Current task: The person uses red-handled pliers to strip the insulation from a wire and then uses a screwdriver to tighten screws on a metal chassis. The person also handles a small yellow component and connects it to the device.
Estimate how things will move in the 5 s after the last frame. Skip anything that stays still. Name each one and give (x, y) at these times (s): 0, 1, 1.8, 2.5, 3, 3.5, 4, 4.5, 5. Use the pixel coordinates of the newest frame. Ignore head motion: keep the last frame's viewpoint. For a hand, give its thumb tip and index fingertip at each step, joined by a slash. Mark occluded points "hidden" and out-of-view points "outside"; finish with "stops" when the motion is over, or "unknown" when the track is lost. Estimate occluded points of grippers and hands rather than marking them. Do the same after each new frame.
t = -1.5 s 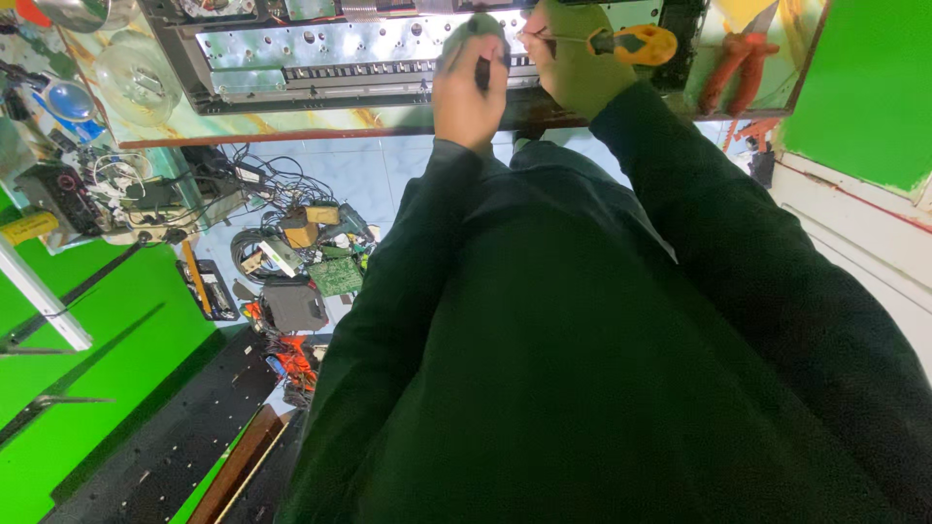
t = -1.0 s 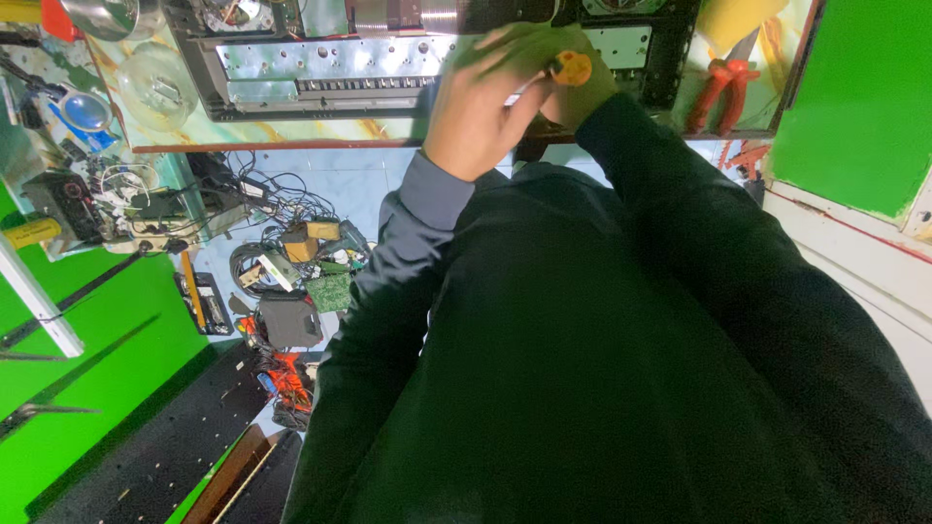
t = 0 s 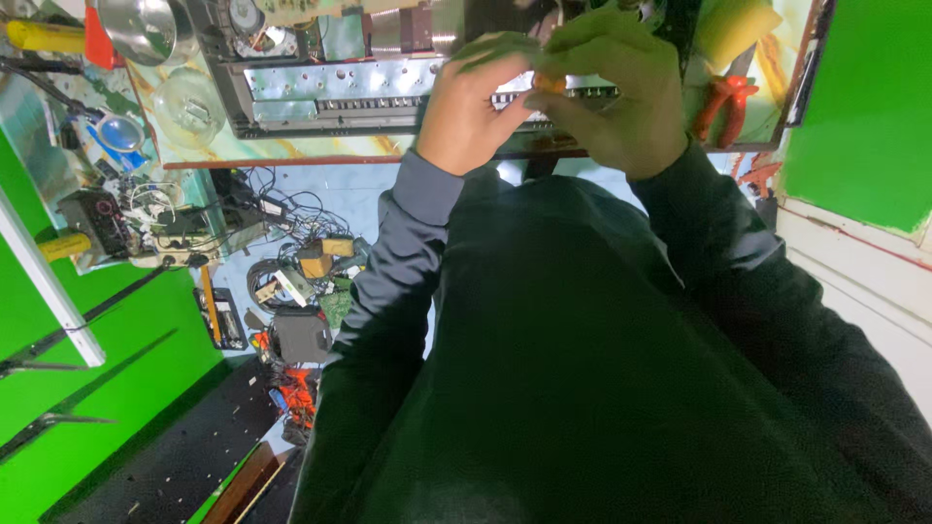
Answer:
orange and black screwdriver: (548, 83) (543, 63) (551, 77) (546, 86) (561, 81) (550, 77) (555, 83) (563, 60) (564, 57)
left hand: (538, 95)/(541, 61) (537, 70)/(528, 49) (552, 95)/(556, 50) (540, 87)/(540, 54) (545, 83)/(552, 39) (546, 82)/(553, 60) (537, 85)/(548, 26) (551, 91)/(555, 51) (541, 81)/(556, 34)
right hand: (537, 95)/(548, 61) (546, 86)/(544, 44) (558, 84)/(555, 54) (556, 115)/(531, 61) (551, 89)/(546, 24) (555, 99)/(536, 37) (532, 103)/(542, 33) (557, 78)/(556, 13) (549, 68)/outside

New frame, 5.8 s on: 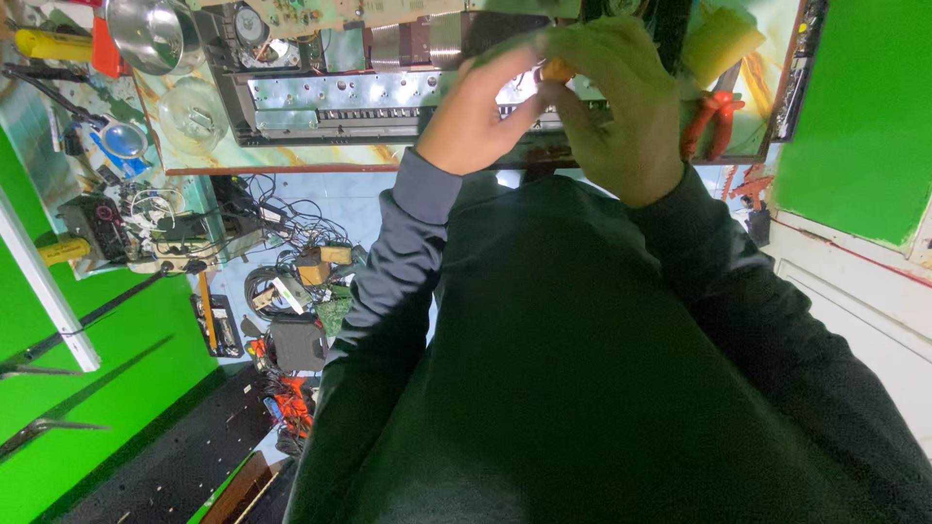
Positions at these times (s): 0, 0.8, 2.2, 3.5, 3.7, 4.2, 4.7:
orange and black screwdriver: (555, 71) (533, 93) (553, 77) (591, 65) (594, 56) (607, 54) (568, 45)
left hand: (548, 93)/(553, 38) (520, 107)/(531, 82) (530, 96)/(534, 65) (473, 63)/(499, 46) (456, 85)/(493, 77) (510, 100)/(525, 91) (514, 105)/(522, 74)
right hand: (550, 87)/(544, 43) (520, 109)/(518, 54) (539, 109)/(566, 48) (537, 95)/(533, 90) (534, 98)/(531, 91) (539, 99)/(538, 93) (555, 105)/(560, 99)

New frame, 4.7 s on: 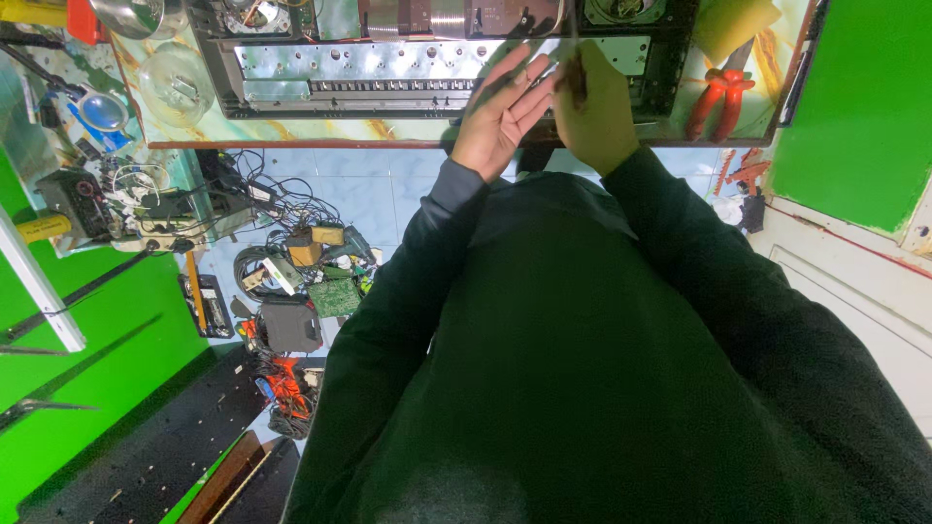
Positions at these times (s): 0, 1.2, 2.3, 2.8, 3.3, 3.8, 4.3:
orange and black screwdriver: (574, 17) (478, 19) (151, 142) (105, 169) (1, 130) outside outside
left hand: (515, 82)/(524, 49) (439, 47)/(547, 20) (231, 157)/(277, 176) (185, 203)/(202, 200) (82, 156)/(96, 148) (70, 104)/(72, 88) outside/(69, 43)
right hand: (559, 82)/(564, 76) (542, 119)/(538, 96) (358, 155)/(363, 149) (187, 206)/(183, 186) (73, 149)/(67, 137) (20, 95)/(22, 75) (67, 57)/(44, 24)

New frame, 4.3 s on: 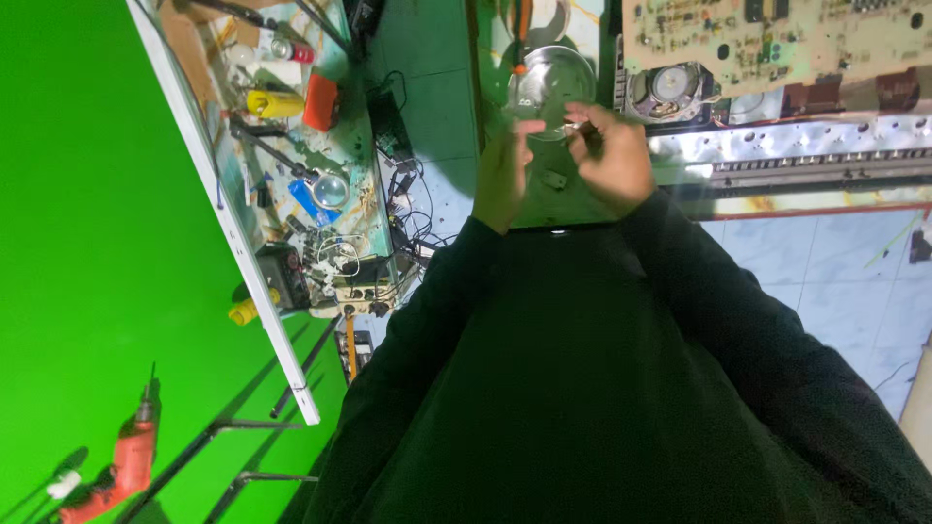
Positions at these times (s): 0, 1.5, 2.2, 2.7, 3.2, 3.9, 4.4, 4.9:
orange and black screwdriver: (520, 61) outside (812, 115) (776, 157) (817, 157) (836, 152) (873, 148) (868, 150)
opened electronic keyboard chassis: (779, 80) (779, 80) (779, 80) (846, 112) (881, 116) (831, 130) (835, 123) (883, 86)
left hand: (516, 132)/(539, 126) outside/(930, 204) (834, 166)/(833, 168) (836, 173)/(817, 170) (881, 166)/(849, 173) (911, 158)/(877, 156) outside/(926, 152) (924, 167)/(910, 171)
right hand: (576, 139)/(567, 111) outside outside outside outside outside outside outside

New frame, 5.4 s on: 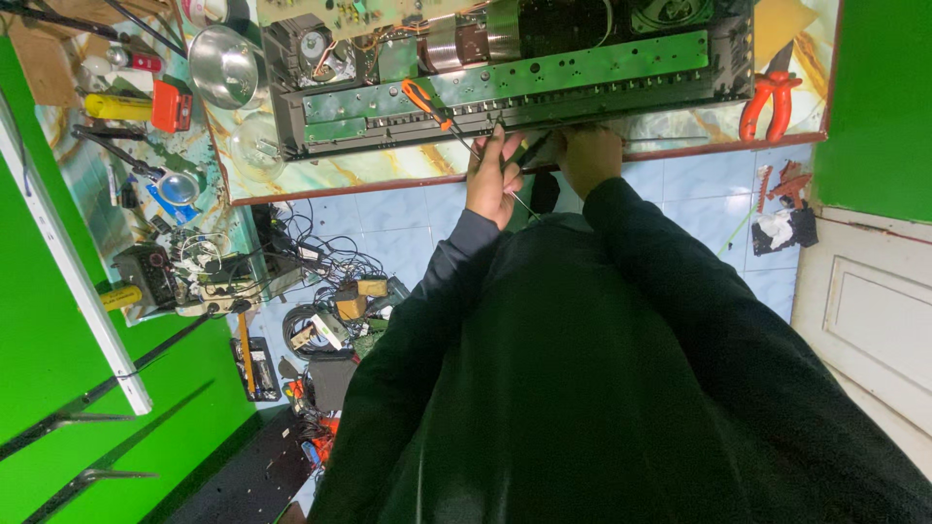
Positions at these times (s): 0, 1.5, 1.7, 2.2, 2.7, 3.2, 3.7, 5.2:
orange and black screwdriver: (443, 121) (455, 112) (459, 115) (456, 121) (454, 115) (451, 115) (450, 119) (456, 43)
opened electronic keyboard chassis: (507, 61) (498, 38) (497, 44) (496, 50) (499, 51) (496, 61) (495, 61) outside
left hand: (496, 132)/(492, 140) (503, 140)/(513, 142) (505, 143)/(516, 145) (506, 142)/(518, 141) (499, 141)/(512, 136) (492, 141)/(503, 147) (481, 145)/(502, 143) (431, 92)/(529, 86)
right hand: (559, 142)/(558, 132) (541, 166)/(548, 158) (551, 162)/(559, 156) (542, 184)/(541, 171) (525, 178)/(513, 162) (527, 183)/(515, 167) (531, 180)/(523, 164) (529, 156)/(523, 142)

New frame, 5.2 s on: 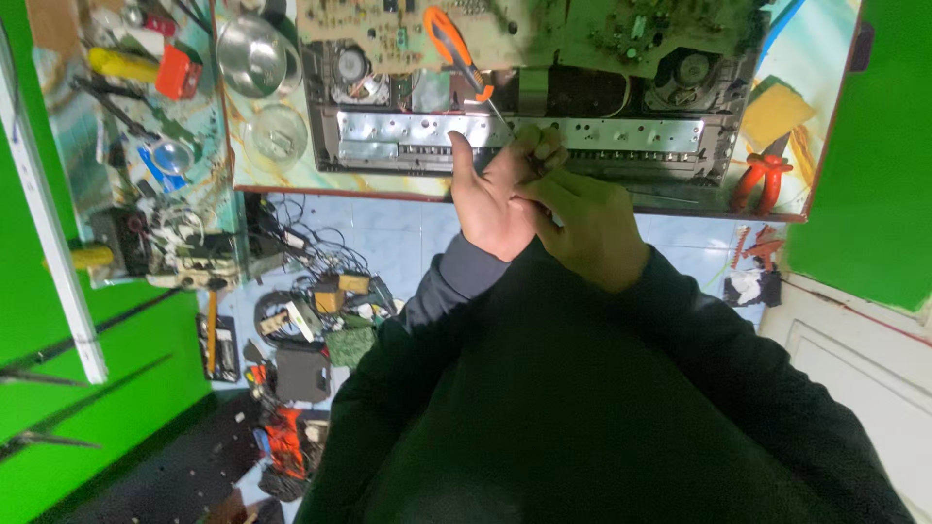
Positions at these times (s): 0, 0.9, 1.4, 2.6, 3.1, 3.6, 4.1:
orange and black screwdriver: (479, 87) (212, 154) (204, 102) outside (313, 78) (422, 154) (554, 240)
left hand: (446, 125)/(539, 142) (194, 176)/(226, 203) (160, 103)/(172, 89) (139, 17)/(151, 17) (205, 75)/(212, 74) (275, 111)/(277, 94) (459, 157)/(475, 129)
right hand: (528, 208)/(525, 194) (209, 171)/(209, 161) (194, 108)/(187, 89) (141, 2)/(147, 2) (244, 86)/(244, 92) (352, 128)/(352, 128) (504, 191)/(497, 178)

